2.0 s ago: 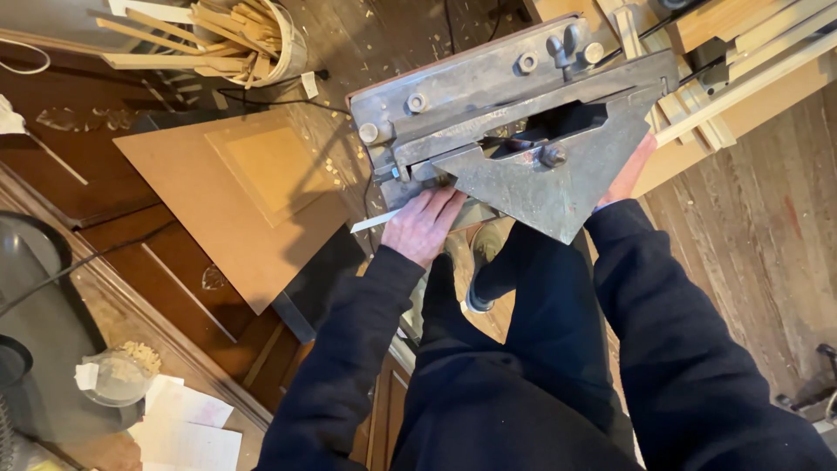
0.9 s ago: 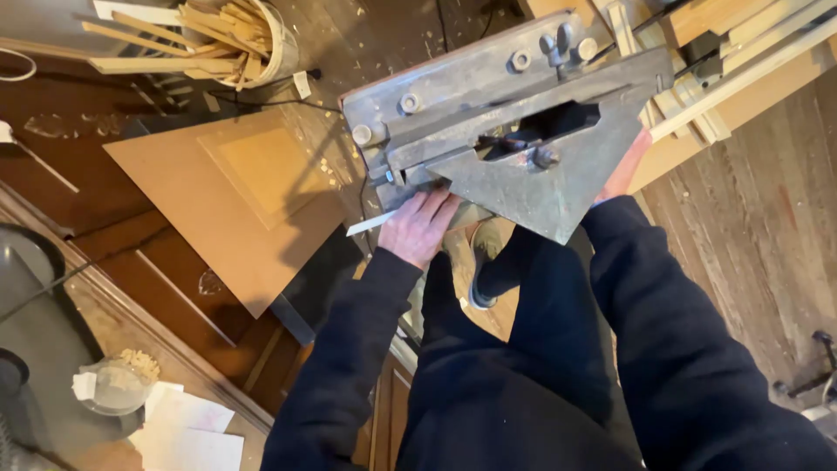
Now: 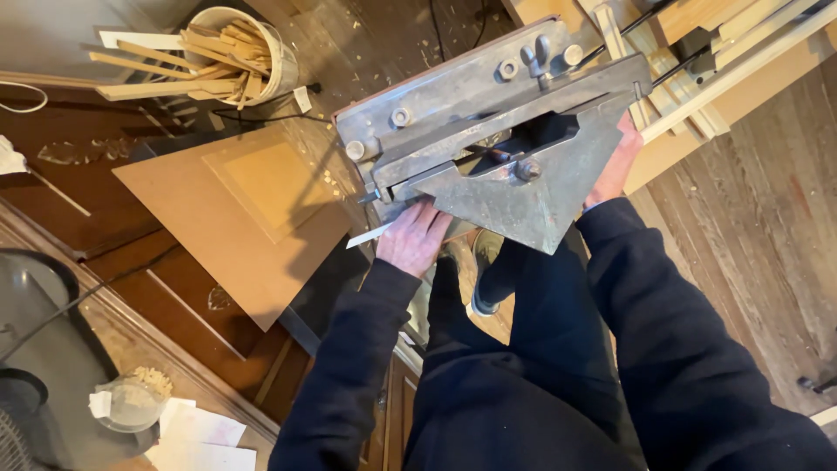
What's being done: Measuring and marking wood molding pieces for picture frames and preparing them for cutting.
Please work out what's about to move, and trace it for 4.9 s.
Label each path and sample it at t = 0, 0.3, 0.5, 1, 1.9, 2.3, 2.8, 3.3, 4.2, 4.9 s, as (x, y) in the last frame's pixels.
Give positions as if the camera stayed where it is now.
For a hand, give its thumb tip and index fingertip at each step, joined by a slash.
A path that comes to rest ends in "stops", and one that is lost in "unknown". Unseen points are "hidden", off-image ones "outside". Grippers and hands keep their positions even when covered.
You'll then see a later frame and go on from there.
teal pencil: hidden hidden hidden hidden (613, 128) (619, 121) (606, 132) outside (716, 303) (785, 369)
short mitered wood molding piece: (392, 226) (391, 227) (390, 227) (385, 228) (385, 232) (364, 241) (315, 352) (606, 465) (659, 256) (628, 311)
short mitered wood molding piece: (612, 35) (612, 35) (612, 35) (612, 35) (612, 35) (612, 35) (584, 77) (699, 301) (591, 147) (540, 195)
left hand: (435, 228)/(447, 208) (436, 228)/(446, 209) (434, 228)/(445, 208) (428, 228)/(444, 200) (450, 222)/(448, 210) (426, 228)/(422, 209) (336, 336)/(326, 327) (582, 455)/(606, 344) (680, 376)/(687, 281) (621, 347)/(639, 239)
right hand: (611, 113)/(593, 102) (586, 117)/(589, 109) (595, 113)/(586, 108) (629, 120)/(600, 105) (600, 112)/(595, 108) (600, 105)/(599, 105) (601, 110)/(615, 104) outside (600, 334)/(608, 280) (648, 390)/(700, 356)

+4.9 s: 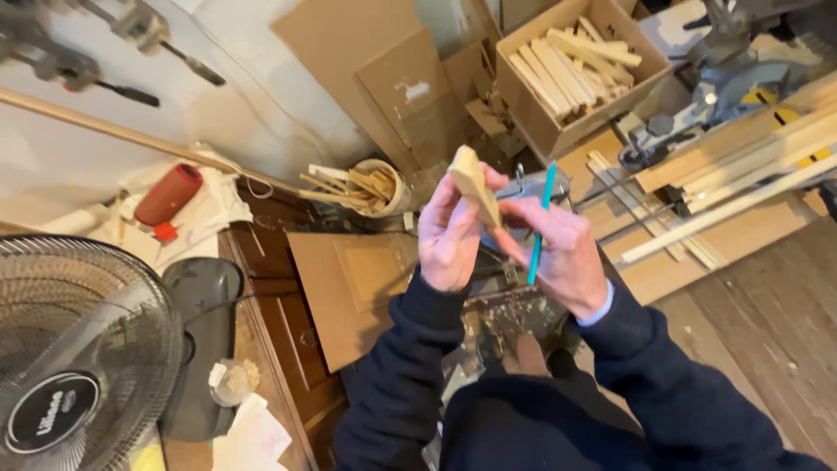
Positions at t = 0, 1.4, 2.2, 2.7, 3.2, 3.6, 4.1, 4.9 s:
teal pencil: (541, 224) (731, 292) (767, 196) outside (704, 405) (675, 441) (712, 449) outside
short mitered wood molding piece: (471, 187) (663, 257) (630, 294) (714, 295) (627, 380) (585, 374) (619, 377) (627, 392)
long wood molding strip: (739, 207) (739, 207) (778, 186) (810, 228) (641, 372) (638, 430) (659, 423) (701, 436)
left hand: (471, 203)/(479, 169) (683, 275)/(675, 252) (640, 292)/(636, 277) (723, 312)/(764, 267) (646, 422)/(691, 402) (603, 442)/(657, 417) (652, 470)/(685, 427) (636, 388)/(628, 363)
right hand: (491, 235)/(496, 206) (697, 296)/(697, 283) (754, 208)/(745, 195) outside (671, 408)/(657, 367) (648, 456)/(627, 415) (645, 446)/(656, 401) (649, 425)/(694, 418)

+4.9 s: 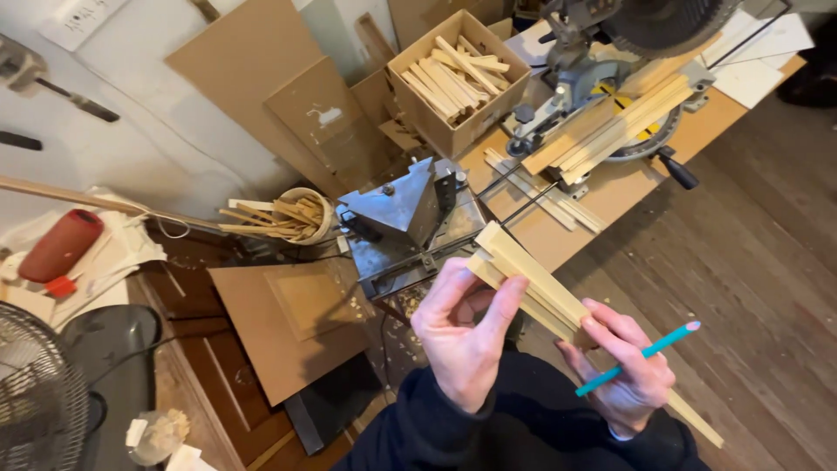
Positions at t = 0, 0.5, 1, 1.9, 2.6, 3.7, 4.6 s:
teal pencil: (637, 360) (635, 355) (634, 360) (632, 359) (632, 361) (588, 314) (627, 336)
short mitered wood molding piece: (526, 302) (525, 297) (518, 303) (510, 314) (504, 326) (437, 321) (366, 313)
long wood molding strip: (595, 330) (568, 321) (563, 322) (569, 326) (570, 333) (584, 299) (553, 253)
left hand: (520, 282)/(509, 261) (519, 281)/(504, 252) (513, 288)/(498, 264) (433, 300)/(442, 271) (431, 305)/(434, 280) (519, 337)/(520, 295) (437, 309)/(420, 258)
right hand: (560, 340)/(591, 319) (558, 337)/(593, 316) (555, 337)/(589, 321) (556, 340)/(585, 319) (556, 347)/(583, 322) (532, 339)/(531, 295) (576, 313)/(569, 287)

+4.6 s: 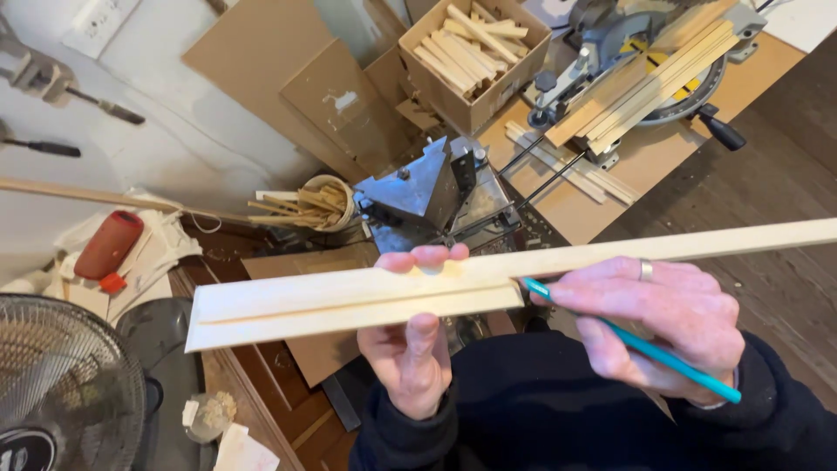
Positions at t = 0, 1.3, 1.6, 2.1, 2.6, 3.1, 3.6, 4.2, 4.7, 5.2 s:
teal pencil: (630, 340) (777, 252) (774, 276) (773, 254) (702, 226) (508, 212) hidden hidden hidden (491, 187)
short mitered wood molding piece: (356, 321) (431, 254) (552, 176) (538, 183) (523, 156) stops
long wood molding strip: (536, 264) (644, 215) (701, 200) (703, 188) (604, 204) (421, 213) (397, 241) (468, 172) (479, 166) (476, 140)
left hand: (428, 315)/(410, 260) (486, 263)/(472, 221) (581, 196)/(574, 172) (549, 201)/(531, 195) (593, 298)/(596, 277) (378, 275)/(381, 254) (400, 266)/(396, 249) (395, 268)/(400, 248) (395, 270)/(398, 251) (405, 265)/(410, 247)
right hand: (577, 314)/(567, 289) (718, 263)/(716, 220) (727, 293)/(720, 266) (733, 249)/(738, 235) (670, 241)/(663, 222) (498, 229)/(492, 222) (545, 220)/(550, 216) (518, 232)/(517, 219) (543, 236)/(539, 227) (486, 204)/(476, 194)

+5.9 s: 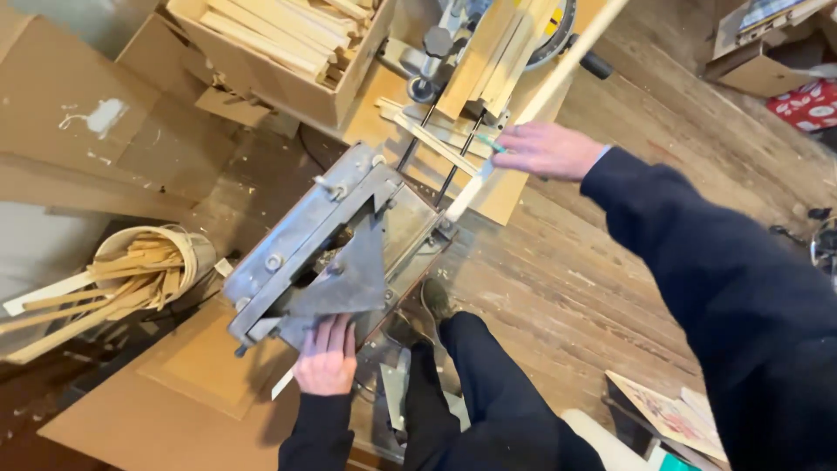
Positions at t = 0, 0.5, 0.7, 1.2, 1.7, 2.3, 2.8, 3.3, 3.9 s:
teal pencil: (490, 143) (492, 81) (491, 71) (462, 186) (458, 186) (453, 185) (452, 188) (450, 190) hidden
long wood molding strip: (536, 105) (502, 83) (494, 83) (485, 63) stops
short mitered wood molding piece: (303, 362) (293, 374) (293, 376) (308, 358) stops
right hand: (521, 162)/(497, 162) (514, 100)/(500, 98) (506, 98)/(495, 94) (446, 182)/(443, 179) (457, 178)/(462, 166) (434, 174)/(442, 181) (443, 190)/(455, 165) (432, 178)/(436, 180) (437, 180)/(446, 181)

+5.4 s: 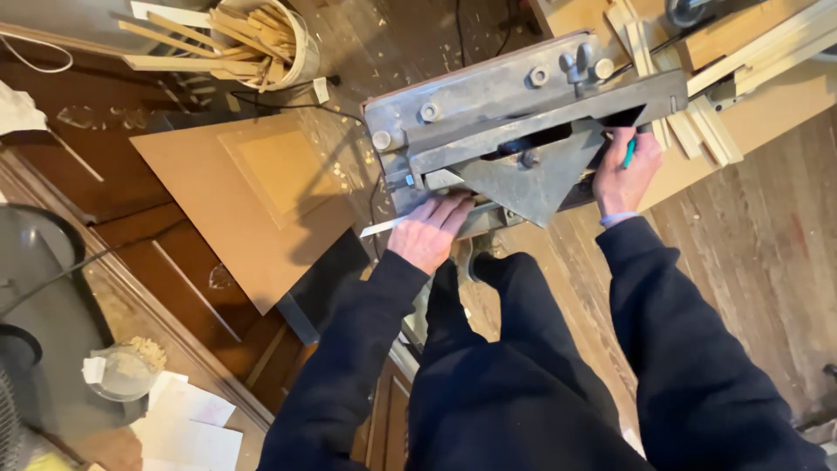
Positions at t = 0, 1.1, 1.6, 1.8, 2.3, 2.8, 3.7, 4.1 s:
teal pencil: (629, 153) hidden (815, 280) outside outside outside hidden hidden
short mitered wood molding piece: (641, 55) (637, 103) (719, 259) outside (800, 224) (736, 225) (664, 279) (685, 276)
short mitered wood molding piece: (408, 220) (425, 236) (543, 402) (726, 416) (752, 265) (808, 327) (765, 384) (787, 366)
left hand: (448, 226)/(467, 199) (421, 246)/(426, 229) (528, 420)/(545, 389) (699, 452)/(741, 418) (705, 340)/(740, 259) (684, 315)/(717, 258) (642, 334)/(678, 275) (638, 330)/(650, 282)
right hand: (626, 125)/(613, 130) (671, 158)/(669, 164) (783, 257)/(788, 248) outside unknown

